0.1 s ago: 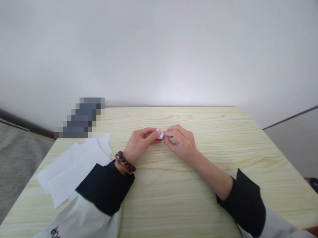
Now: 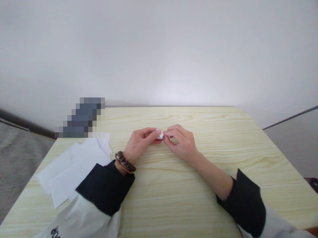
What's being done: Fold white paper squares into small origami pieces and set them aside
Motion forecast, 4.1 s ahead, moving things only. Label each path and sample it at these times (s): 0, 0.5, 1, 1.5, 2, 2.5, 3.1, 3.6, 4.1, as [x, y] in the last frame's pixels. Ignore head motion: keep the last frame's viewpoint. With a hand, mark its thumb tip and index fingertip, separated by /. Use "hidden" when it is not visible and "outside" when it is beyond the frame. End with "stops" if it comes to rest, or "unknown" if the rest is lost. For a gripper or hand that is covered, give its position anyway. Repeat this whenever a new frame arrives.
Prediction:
left hand: [163, 131]/[164, 133] [163, 133]/[162, 130] [162, 131]/[161, 131] [165, 136]/[161, 131] [166, 139]/[164, 138] [167, 140]/[164, 142] [163, 134]/[161, 132] [165, 137]/[162, 136] [160, 131]/[159, 132]

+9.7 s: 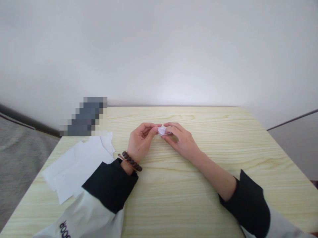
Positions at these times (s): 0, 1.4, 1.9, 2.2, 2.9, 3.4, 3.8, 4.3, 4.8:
left hand: [159, 128]/[158, 128] [160, 134]/[162, 134] [163, 135]/[160, 134] [163, 134]/[159, 134] [161, 130]/[159, 128] [162, 136]/[166, 136] [161, 134]/[162, 134] stops
right hand: [164, 138]/[164, 136] [166, 136]/[165, 137] [165, 135]/[166, 136] [167, 134]/[166, 134] [167, 133]/[169, 132] [168, 132]/[169, 132] [166, 135]/[163, 134] stops

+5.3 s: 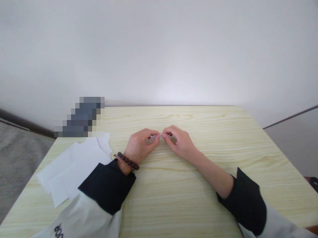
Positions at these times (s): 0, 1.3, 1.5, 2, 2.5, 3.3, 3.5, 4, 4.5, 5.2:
small folded white origami paper: [160, 136] [161, 132] [162, 133] [161, 132] [160, 135] [160, 132] [160, 132] [159, 130] [159, 133] [161, 132]
left hand: [159, 137]/[160, 136] [159, 133]/[160, 128] [163, 138]/[162, 132] [157, 132]/[159, 131] [158, 136]/[161, 136] [160, 135]/[158, 131] [156, 133]/[158, 131] [156, 129]/[156, 129] [162, 135]/[157, 132] [160, 131]/[158, 132]
right hand: [164, 136]/[163, 137] [167, 128]/[165, 130] [166, 130]/[167, 128] [164, 136]/[162, 132] [164, 138]/[161, 139] [163, 134]/[160, 130] [165, 133]/[160, 131] [166, 129]/[163, 127] [165, 130]/[166, 132] [166, 130]/[165, 134]

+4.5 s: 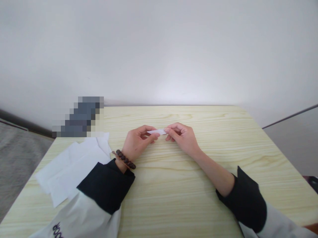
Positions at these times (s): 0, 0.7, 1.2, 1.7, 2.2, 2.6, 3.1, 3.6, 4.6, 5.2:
left hand: [161, 135]/[157, 132] [160, 130]/[158, 131] [160, 134]/[159, 133] [162, 134]/[160, 134] [161, 135]/[158, 134] [161, 136]/[159, 136] [159, 131]/[161, 133] [157, 130]/[157, 129] [155, 135]/[159, 135] [157, 134]/[158, 137]
right hand: [165, 129]/[165, 131] [166, 129]/[164, 133] [164, 133]/[162, 131] [162, 135]/[161, 133] [161, 135]/[161, 132] [163, 135]/[162, 143] [166, 129]/[164, 141] [162, 135]/[162, 131] [163, 135]/[161, 136] [163, 135]/[163, 139]

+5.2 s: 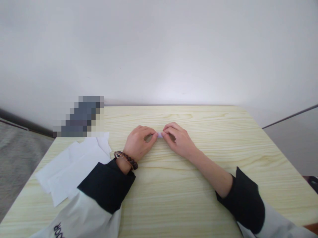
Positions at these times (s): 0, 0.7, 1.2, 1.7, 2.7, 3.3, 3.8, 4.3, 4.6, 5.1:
right hand: [163, 135]/[163, 138] [163, 140]/[161, 137] [163, 138]/[162, 139] [165, 139]/[164, 138] [168, 134]/[170, 135] [170, 134]/[168, 136] [167, 138]/[166, 139] [166, 138]/[167, 137] [170, 133]/[169, 133] [171, 134]/[170, 134]

